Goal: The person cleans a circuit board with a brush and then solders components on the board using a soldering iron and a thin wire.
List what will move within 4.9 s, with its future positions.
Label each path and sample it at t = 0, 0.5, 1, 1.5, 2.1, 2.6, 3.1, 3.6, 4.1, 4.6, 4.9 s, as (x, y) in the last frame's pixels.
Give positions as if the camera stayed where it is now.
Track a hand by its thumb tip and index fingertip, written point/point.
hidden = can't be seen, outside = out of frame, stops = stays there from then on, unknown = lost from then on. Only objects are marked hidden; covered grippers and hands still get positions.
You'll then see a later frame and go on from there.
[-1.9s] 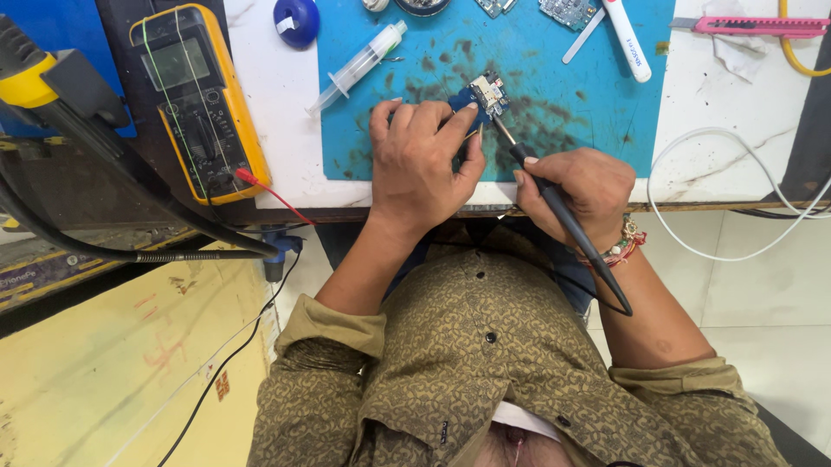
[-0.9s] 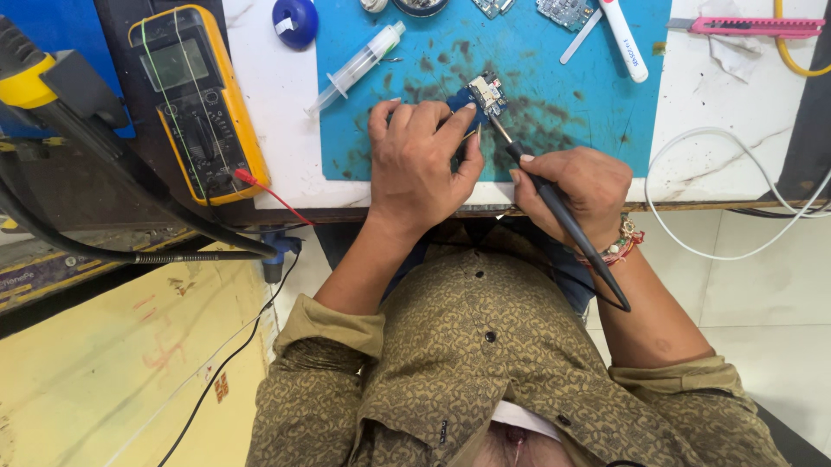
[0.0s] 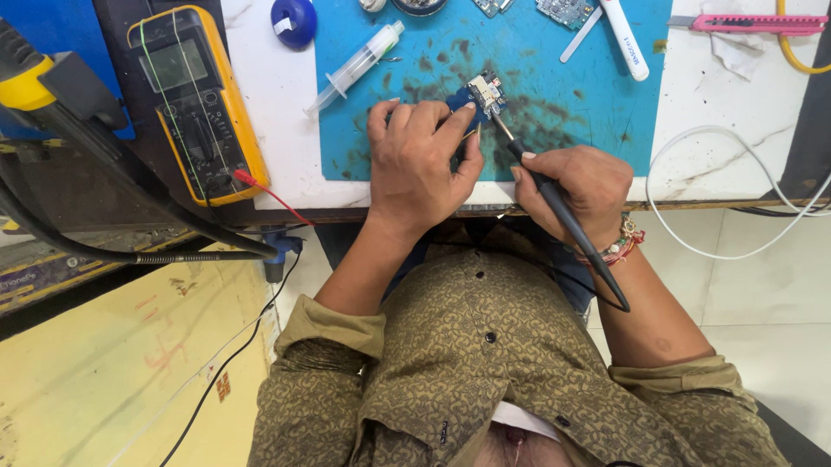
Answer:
black soldering iron: (551, 195) (551, 194) (550, 197) (560, 200) (571, 185) (620, 202) (673, 71) (684, 42) (794, 74) (656, 62) (659, 62)
clear plastic syringe: (358, 64) (358, 64) (358, 64) (358, 64) (358, 64) (368, 55) (412, 76) (413, 81) (424, 77) (432, 82) (433, 80)
metal tweezers: (583, 32) (583, 32) (583, 32) (583, 32) (583, 32) (583, 32) (583, 32) outside (740, 32) (599, 55) (596, 57)
white and pink handled tool: (626, 38) (626, 38) (626, 38) (626, 38) (626, 38) (626, 38) (626, 38) (647, 25) (683, 21) (735, 15) (735, 15)
left hand: (476, 139)/(470, 108) (476, 140)/(470, 108) (475, 140)/(471, 109) (475, 141)/(471, 110) (475, 143)/(470, 105) (372, 83)/(340, 46) (399, 99)/(392, 68) (402, 91)/(398, 56) (401, 101)/(402, 73) (410, 104)/(409, 77) (409, 103)/(411, 75)
right hand: (519, 169)/(530, 164) (520, 168)/(533, 163) (520, 169)/(534, 163) (531, 170)/(546, 163) (546, 154)/(560, 145) (581, 159)/(587, 151) (672, 43)/(669, 12) (711, 23)/(707, 18) (735, 53)/(771, 16) (624, 79)/(632, 11) (602, 87)/(637, 7)

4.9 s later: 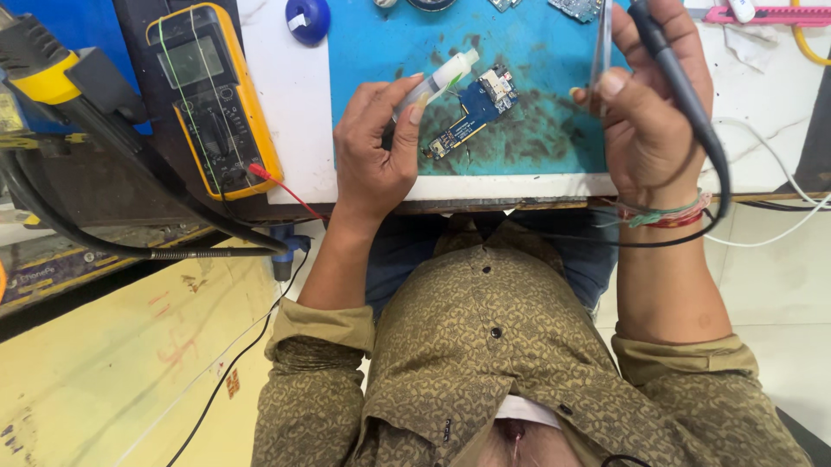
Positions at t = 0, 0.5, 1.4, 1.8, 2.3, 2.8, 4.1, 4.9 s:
black soldering iron: (666, 58) (635, 90) (606, 80) (601, 80) (617, 97) (549, 185) (556, 195) (555, 194)
clear plastic syringe: (439, 80) (446, 88) (456, 93) (456, 94) (378, 50) (371, 50) stops
metal tweezers: (601, 54) (606, 73) (590, 47) (588, 48) (608, 74) (543, 189) (457, 116) (445, 116)
left hand: (416, 104)/(417, 76) (423, 109)/(424, 81) (426, 115)/(430, 88) (427, 114)/(431, 89) (371, 72)/(343, 34) (515, 151)/(515, 125) (486, 110)/(480, 103) (480, 114)/(474, 109)
right hand: (608, 85)/(643, 4) (574, 86)/(612, 42) (561, 55)/(586, 33) (557, 58)/(582, 36) (574, 75)/(604, 63) (500, 152)/(520, 146) (523, 165)/(541, 157) (523, 164)/(540, 155)

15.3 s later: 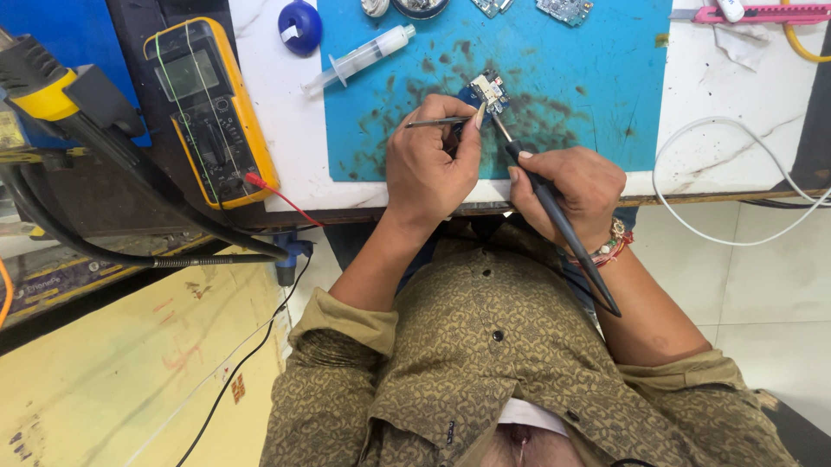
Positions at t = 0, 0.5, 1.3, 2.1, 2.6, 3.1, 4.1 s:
black soldering iron: (545, 198) (545, 198) (572, 192) (558, 193) stops
right hand: (516, 168)/(528, 160) (516, 168)/(528, 160) (537, 158)/(549, 142) (520, 157)/(537, 153) stops

